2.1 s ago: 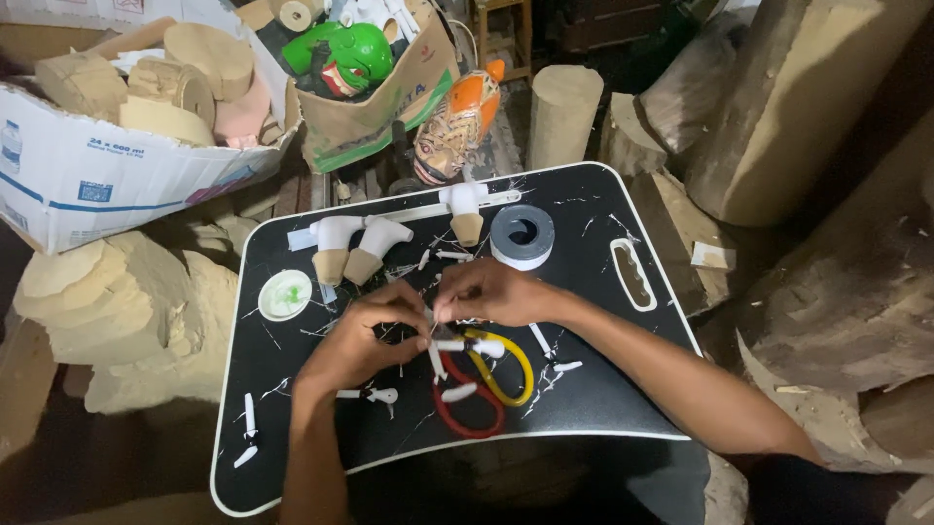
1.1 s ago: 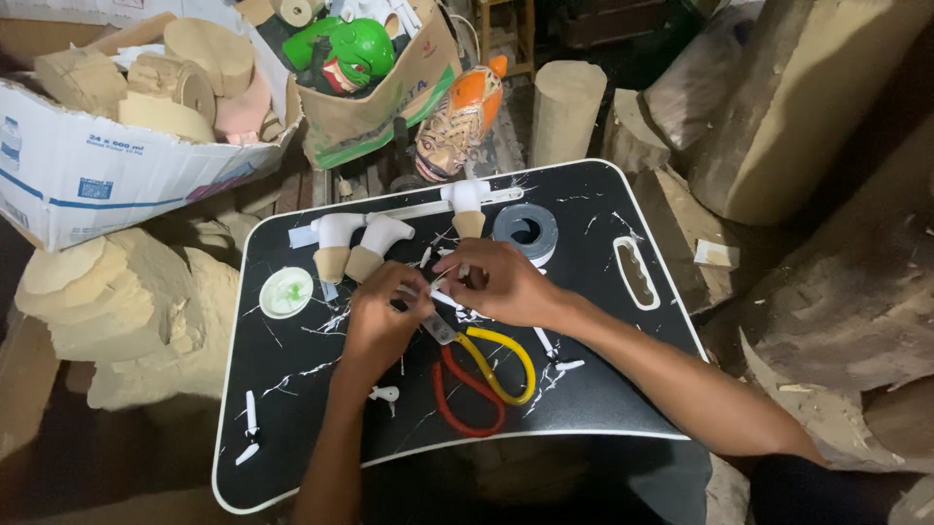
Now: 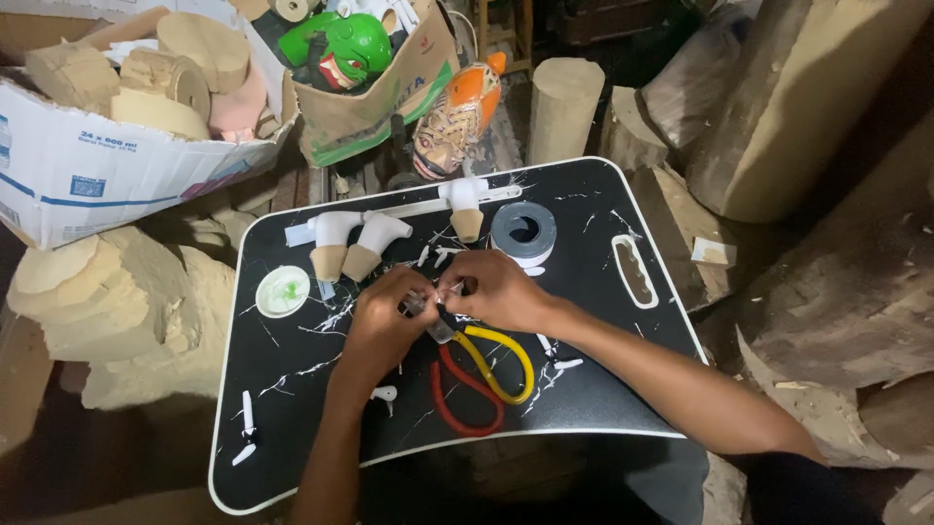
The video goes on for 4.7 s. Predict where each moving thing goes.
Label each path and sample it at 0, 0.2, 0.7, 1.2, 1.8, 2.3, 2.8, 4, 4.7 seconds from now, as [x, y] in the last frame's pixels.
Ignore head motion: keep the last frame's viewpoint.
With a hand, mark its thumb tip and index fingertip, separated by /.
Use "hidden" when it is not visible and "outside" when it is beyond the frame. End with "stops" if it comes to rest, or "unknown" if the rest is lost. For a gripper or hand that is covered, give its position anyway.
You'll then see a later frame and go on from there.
white jointed puppet arm with string: [444, 302] [444, 300] [444, 297] [442, 301] [447, 304] [447, 313] [436, 312] [426, 313] [428, 314]
left hand: [437, 299]/[431, 298] [434, 297]/[431, 297] [435, 289]/[433, 290] [435, 294]/[434, 295] [436, 292]/[433, 289] [431, 301]/[430, 300] [426, 309]/[417, 318] [413, 311]/[404, 324] [417, 318]/[409, 322]
right hand: [440, 294]/[442, 292] [443, 289]/[440, 283] [444, 289]/[439, 284] [442, 290]/[438, 288] [448, 287]/[437, 285] [443, 301]/[435, 295] [439, 306]/[440, 303] [438, 313]/[436, 308] [435, 315]/[440, 315]

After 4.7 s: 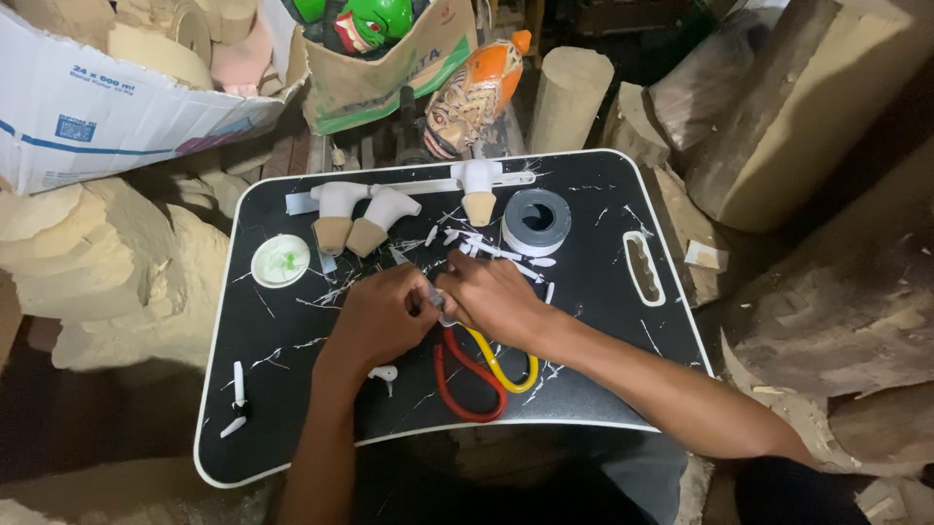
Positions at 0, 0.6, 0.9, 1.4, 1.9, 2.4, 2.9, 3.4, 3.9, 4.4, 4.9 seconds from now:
white jointed puppet arm with string: [439, 296] [445, 290] [448, 290] [452, 286] [458, 288] [446, 289] hidden hidden hidden hidden [442, 279]
left hand: [429, 299]/[420, 303] [430, 282]/[424, 284] [427, 284]/[425, 283] [425, 294]/[420, 291] [428, 295]/[422, 291] [429, 289]/[425, 285] [434, 292]/[431, 282] [435, 301]/[440, 289] [429, 296]/[439, 288] [431, 296]/[432, 290] [427, 285]/[432, 277]
right hand: [446, 298]/[450, 298] [457, 287]/[458, 284] [461, 282]/[464, 285] [464, 270]/[470, 274] [470, 268]/[471, 271] [442, 294]/[440, 285] [440, 302]/[451, 304] [444, 299]/[456, 302] [444, 300]/[455, 303] [440, 299]/[450, 300] [462, 377]/[486, 343]

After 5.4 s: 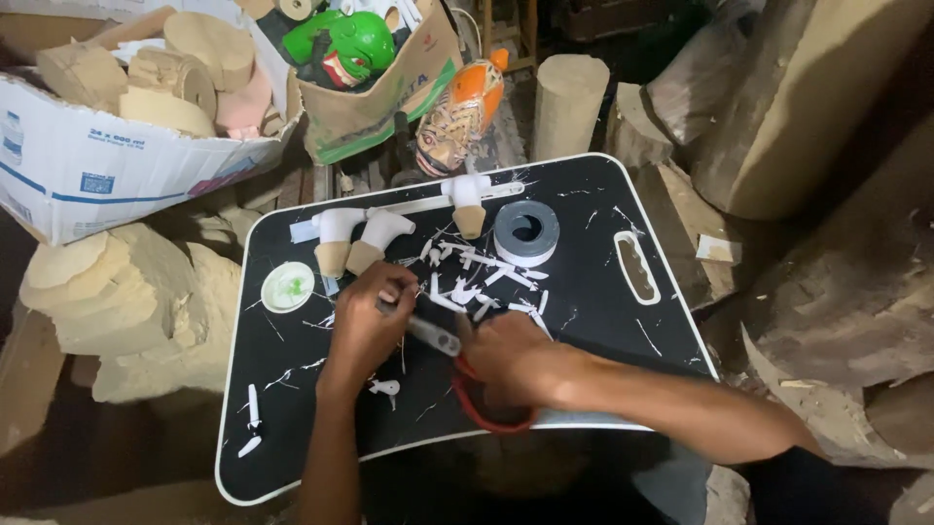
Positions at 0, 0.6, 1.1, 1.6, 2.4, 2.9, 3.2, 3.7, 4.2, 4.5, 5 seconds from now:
white jointed puppet arm with string: [441, 299] [456, 307] [464, 312] [457, 299] [444, 295] [441, 294] [442, 295] [444, 296] [448, 298] [452, 293] [453, 290]
left hand: [418, 290]/[416, 283] [443, 313]/[440, 303] [457, 324]/[455, 314] [447, 308]/[448, 305] [439, 302]/[438, 297] [432, 306]/[435, 300] [441, 313]/[443, 302] [444, 315]/[445, 310] [433, 303]/[427, 299] [428, 298]/[432, 287] [426, 294]/[427, 287]
right hand: [488, 401]/[491, 365] [507, 403]/[480, 338] [490, 321]/[481, 299] [453, 318]/[451, 295] [449, 303]/[456, 302] [454, 300]/[455, 297] [454, 297]/[455, 294] [457, 294]/[457, 290] [464, 275]/[460, 273] [469, 268]/[468, 266] [474, 268]/[468, 263]

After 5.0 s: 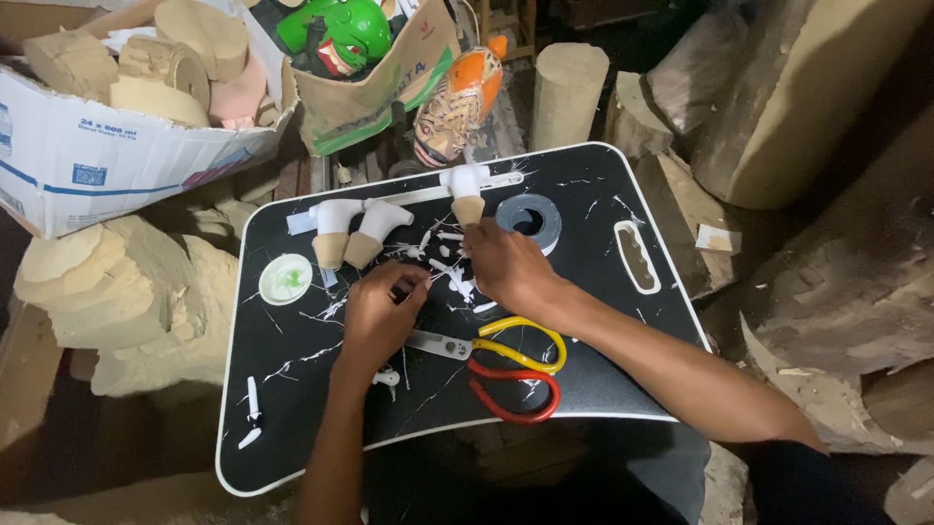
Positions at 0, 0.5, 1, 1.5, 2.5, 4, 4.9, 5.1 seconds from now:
scissors with red and yellow handles: [477, 353] [475, 351] [481, 349] [509, 324] [512, 291] [499, 294] stops
white jointed puppet arm with string: [454, 279] [452, 277] [449, 284] [446, 286] [434, 278] [435, 283] hidden hidden
right hand: [474, 256]/[468, 251] [511, 397]/[481, 325] [511, 377]/[498, 336] [541, 358]/[511, 295] [538, 336]/[523, 258] [517, 339]/[506, 266] stops

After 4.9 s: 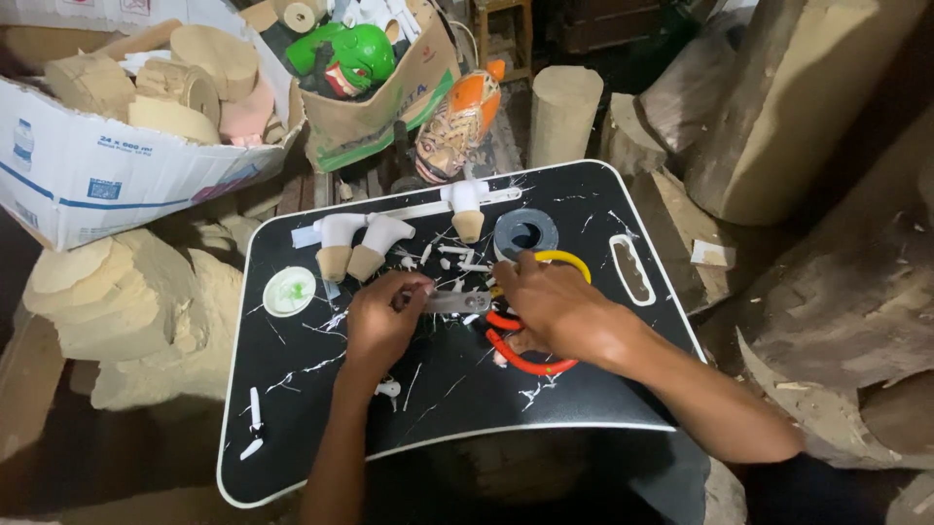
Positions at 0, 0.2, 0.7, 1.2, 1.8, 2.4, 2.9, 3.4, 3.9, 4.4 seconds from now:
scissors with red and yellow handles: [495, 303] [494, 305] [495, 310] [494, 308] [494, 315] [478, 357] stops
left hand: [429, 287]/[431, 282] [433, 287]/[432, 282] [431, 290]/[432, 283] [428, 289]/[430, 283] [427, 287]/[426, 281] [426, 287]/[424, 282] [425, 286]/[424, 283] [429, 285]/[430, 282] [429, 278]/[424, 263] [435, 285]/[429, 283]
right hand: [517, 350]/[505, 277] [513, 351]/[503, 280] [505, 363]/[502, 290] [511, 357]/[501, 283] [504, 373]/[504, 294] [483, 375]/[497, 350] [445, 281]/[445, 278] [447, 260]/[441, 238] [446, 277]/[436, 268] [433, 281]/[423, 276]

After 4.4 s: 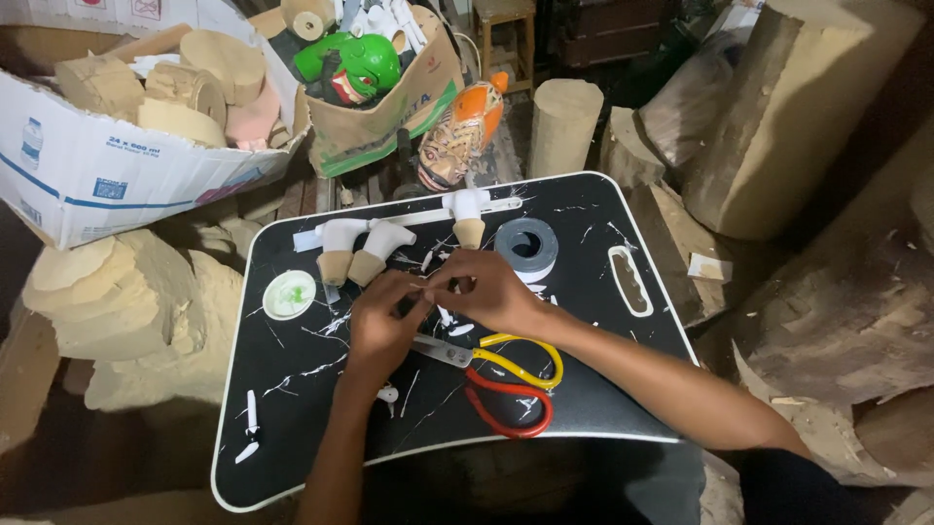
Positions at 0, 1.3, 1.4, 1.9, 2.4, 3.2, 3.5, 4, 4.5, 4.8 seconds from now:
white jointed puppet arm with string: [444, 312] [413, 273] [408, 269] [412, 322] [423, 328] [443, 314] [450, 307] [443, 307] [446, 307] [456, 323]
left hand: [435, 292]/[429, 289] [400, 269]/[398, 273] [402, 273]/[399, 274] [420, 312]/[420, 298] [412, 321]/[421, 314] [433, 306]/[425, 303] [431, 303]/[425, 298] [433, 298]/[427, 295] [440, 305]/[433, 300] [438, 308]/[434, 302]
right hand: [433, 288]/[423, 283] [424, 313]/[417, 308] [425, 309]/[414, 307] [431, 308]/[425, 311] [428, 312]/[424, 311] [442, 292]/[432, 289] [441, 290]/[430, 281] [440, 295]/[441, 296] stops

